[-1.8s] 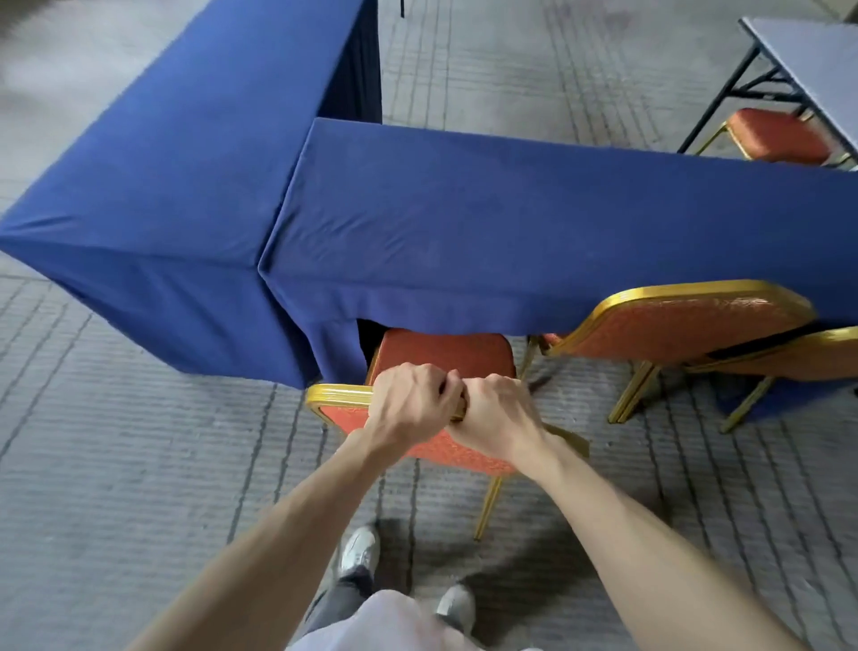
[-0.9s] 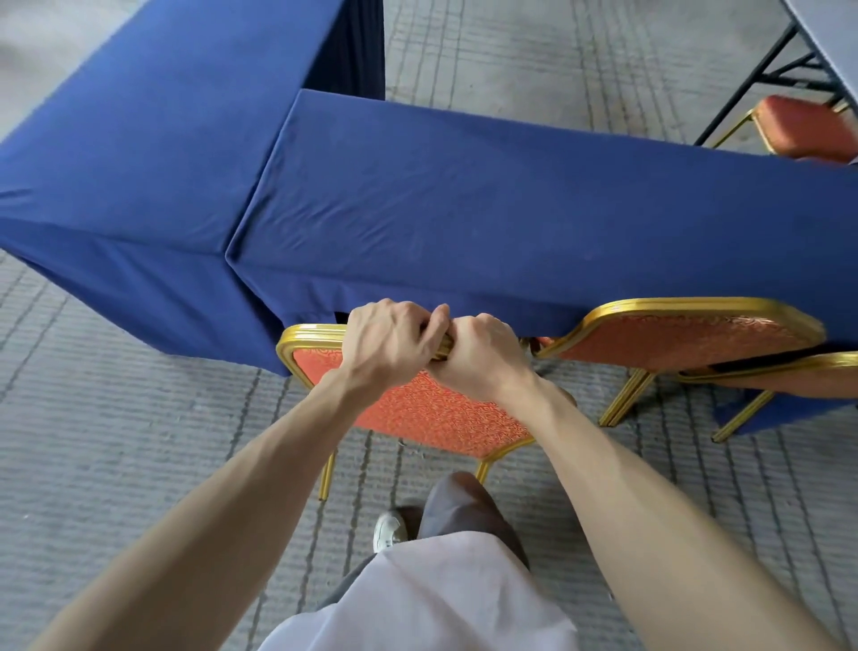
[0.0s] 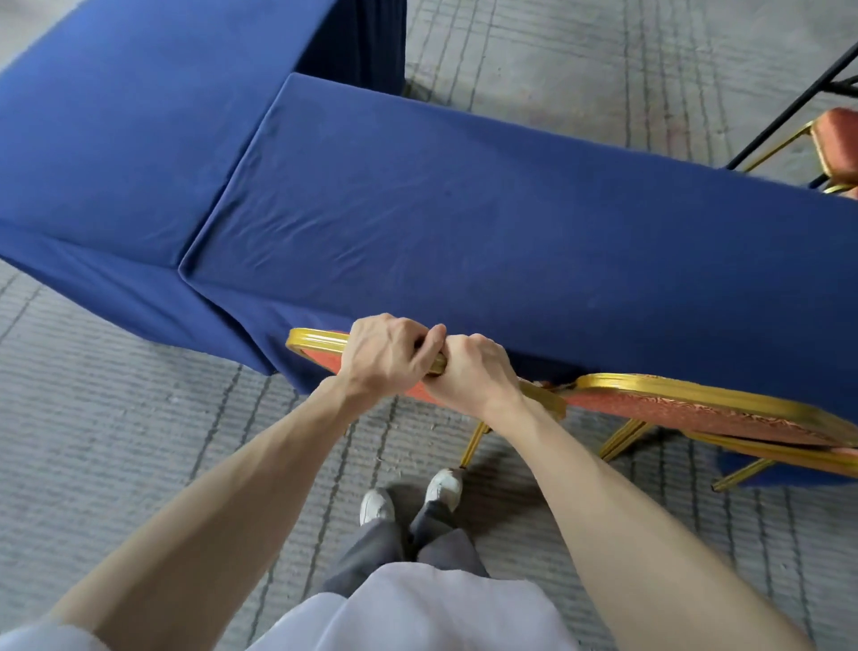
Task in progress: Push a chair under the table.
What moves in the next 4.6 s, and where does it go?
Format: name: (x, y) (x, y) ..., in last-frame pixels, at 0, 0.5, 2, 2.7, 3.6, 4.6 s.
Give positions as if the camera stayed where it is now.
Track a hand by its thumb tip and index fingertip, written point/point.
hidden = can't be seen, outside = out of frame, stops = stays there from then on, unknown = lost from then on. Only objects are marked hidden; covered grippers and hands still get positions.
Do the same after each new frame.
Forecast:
orange chair with gold frame: (426, 384) (419, 366) (405, 357) (405, 357) hidden hidden
left hand: (436, 322)/(401, 352) (441, 315)/(407, 342) (302, 269)/(298, 310) outside unknown
right hand: (417, 362)/(436, 367) (424, 348)/(446, 359) (313, 285)/(330, 293) outside unknown

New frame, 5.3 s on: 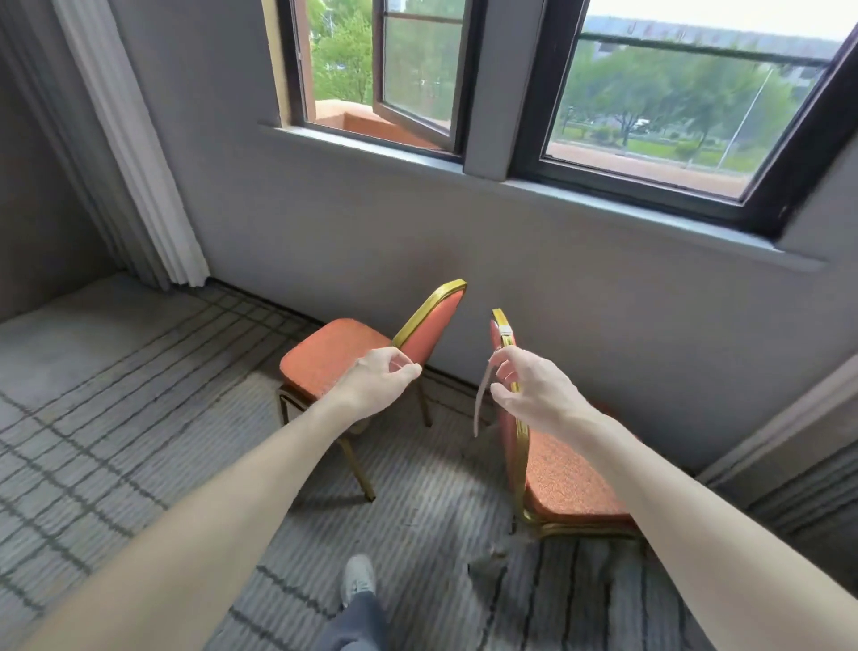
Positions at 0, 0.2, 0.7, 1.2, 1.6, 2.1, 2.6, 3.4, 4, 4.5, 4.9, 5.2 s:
orange chair with gold frame: (382, 360) (382, 360) (388, 359) (356, 348) (331, 321) (291, 302) (225, 343) (310, 472) (302, 592) outside outside outside
left hand: (420, 363)/(415, 369) (416, 296)/(416, 304) (431, 278)/(426, 287) (394, 234)/(392, 259) (323, 186)/(325, 208) (244, 164)/(248, 187) (167, 189)/(185, 210) (286, 328)/(296, 354) (247, 543)/(263, 582) outside unknown
right hand: (494, 385)/(490, 366) (478, 317)/(475, 302) (449, 293)/(446, 274) (402, 257)/(398, 246) (331, 210)/(333, 204) (255, 183)/(264, 178) (190, 203)/(180, 210) (290, 333)/(273, 327) (256, 510)/(242, 536) outside unknown

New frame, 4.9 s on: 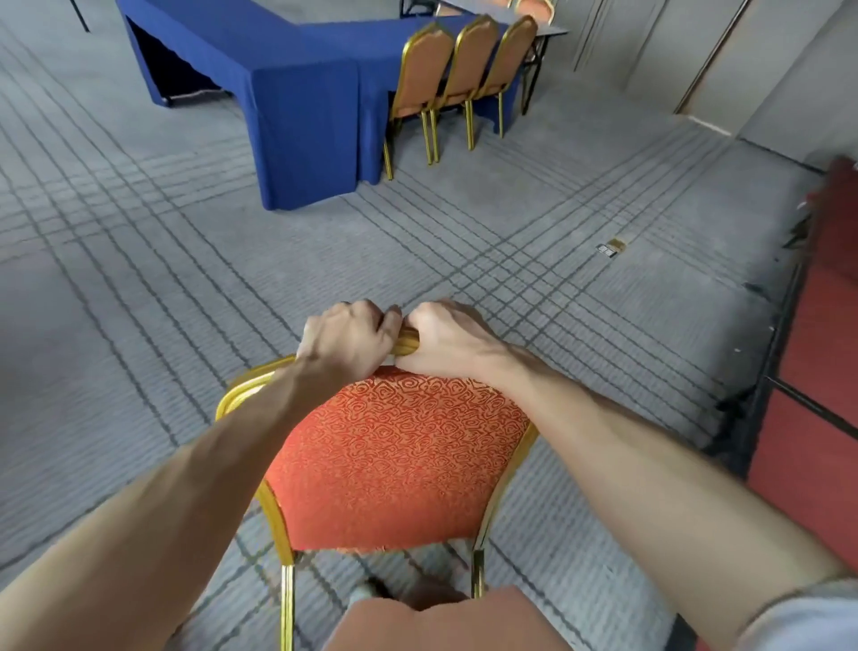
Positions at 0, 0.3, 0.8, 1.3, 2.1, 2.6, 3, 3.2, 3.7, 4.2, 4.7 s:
orange chair with gold frame: (389, 456) (367, 360) (362, 258) (359, 195) (360, 109) (375, 94) (367, 65) (360, 58) (349, 44) (357, 48) (353, 56)
left hand: (396, 312)/(384, 322) (380, 302)/(367, 318) (367, 171)/(360, 196) (360, 99)/(352, 124) (356, 31)/(350, 42) (376, 53)/(372, 63) (356, 17)/(351, 31) (349, 6)/(341, 23) outside/(329, 9) (352, 22)/(352, 28) (356, 29)/(355, 39)
right hand: (391, 354)/(425, 351) (381, 336)/(395, 325) (368, 197)/(378, 204) (358, 115)/(364, 125) (358, 51)/(366, 58) (381, 64)/(388, 67) (356, 27)/(359, 33) (348, 16)/(354, 24) (337, 10)/(345, 12) (356, 35)/(361, 35) (359, 41)/(366, 38)

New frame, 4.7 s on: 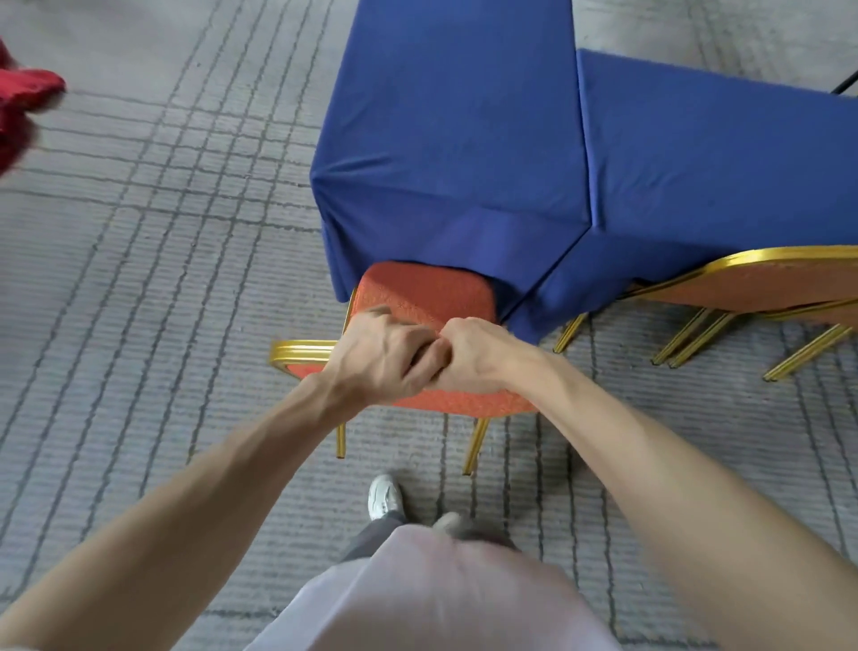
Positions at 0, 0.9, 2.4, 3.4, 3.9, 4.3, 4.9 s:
orange chair with gold frame: (418, 352) (424, 334) (389, 317) stops
left hand: (438, 333)/(412, 357) (442, 361)/(418, 380) unknown
right hand: (418, 369)/(454, 372) (426, 391)/(445, 389) unknown

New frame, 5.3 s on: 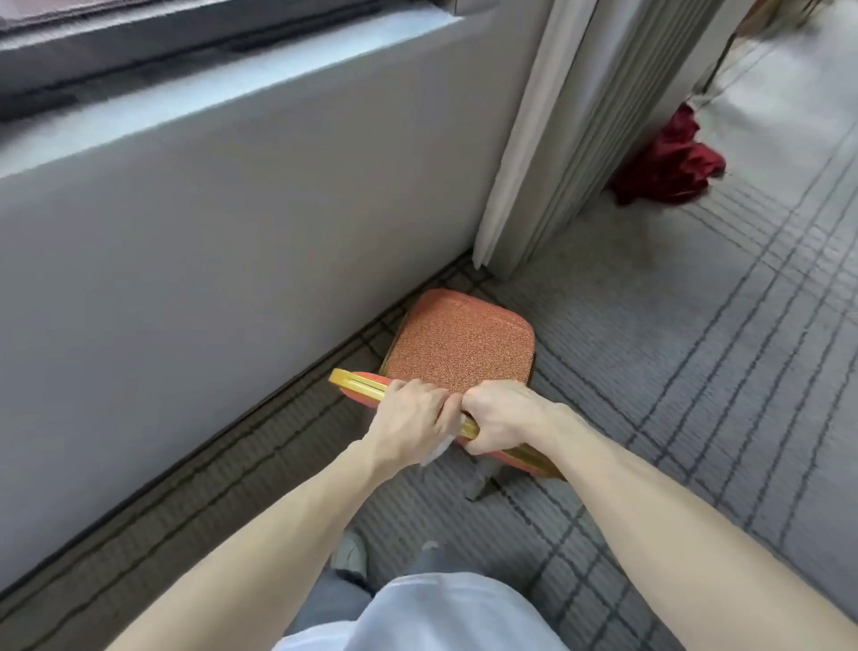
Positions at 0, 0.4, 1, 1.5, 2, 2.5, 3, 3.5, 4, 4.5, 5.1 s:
orange chair with white ribbon: (453, 392) (482, 359) (493, 298) (566, 267) (639, 237) (675, 235) (695, 223) (725, 219) (806, 195) (829, 202) outside
left hand: (454, 396)/(438, 418) (498, 266)/(477, 299) (596, 105)/(560, 146) (707, 49)/(656, 83) (811, 18)/(748, 61) (840, 80)/(793, 105) outside/(848, 75) outside outside outside outside
right hand: (472, 444)/(477, 427) (516, 318)/(528, 308) (577, 155)/(580, 135) (663, 101)/(669, 104) (764, 62)/(770, 71) (800, 120)/(808, 123) outside outside outside outside outside

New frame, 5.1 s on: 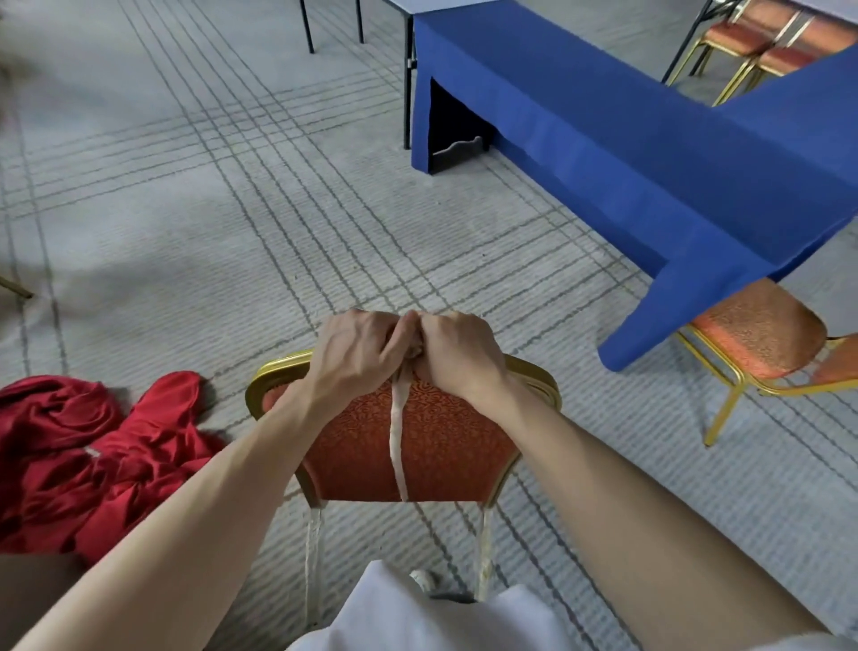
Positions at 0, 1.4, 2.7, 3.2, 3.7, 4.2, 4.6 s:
orange chair with white ribbon: (405, 436) (515, 169) (601, 139) (594, 132) (616, 137) (624, 143) (627, 151)
left hand: (409, 310)/(387, 349) (546, 128)/(538, 155) (643, 100)/(615, 120) (643, 96)/(615, 120) (658, 112)/(629, 130) (632, 134)/(619, 139) (646, 155)/(640, 151)
right hand: (414, 345)/(419, 332) (535, 167)/(541, 174) (636, 122)/(633, 128) (633, 126)/(634, 120) (640, 136)/(649, 141) (630, 145)/(631, 149) (651, 157)/(655, 157)

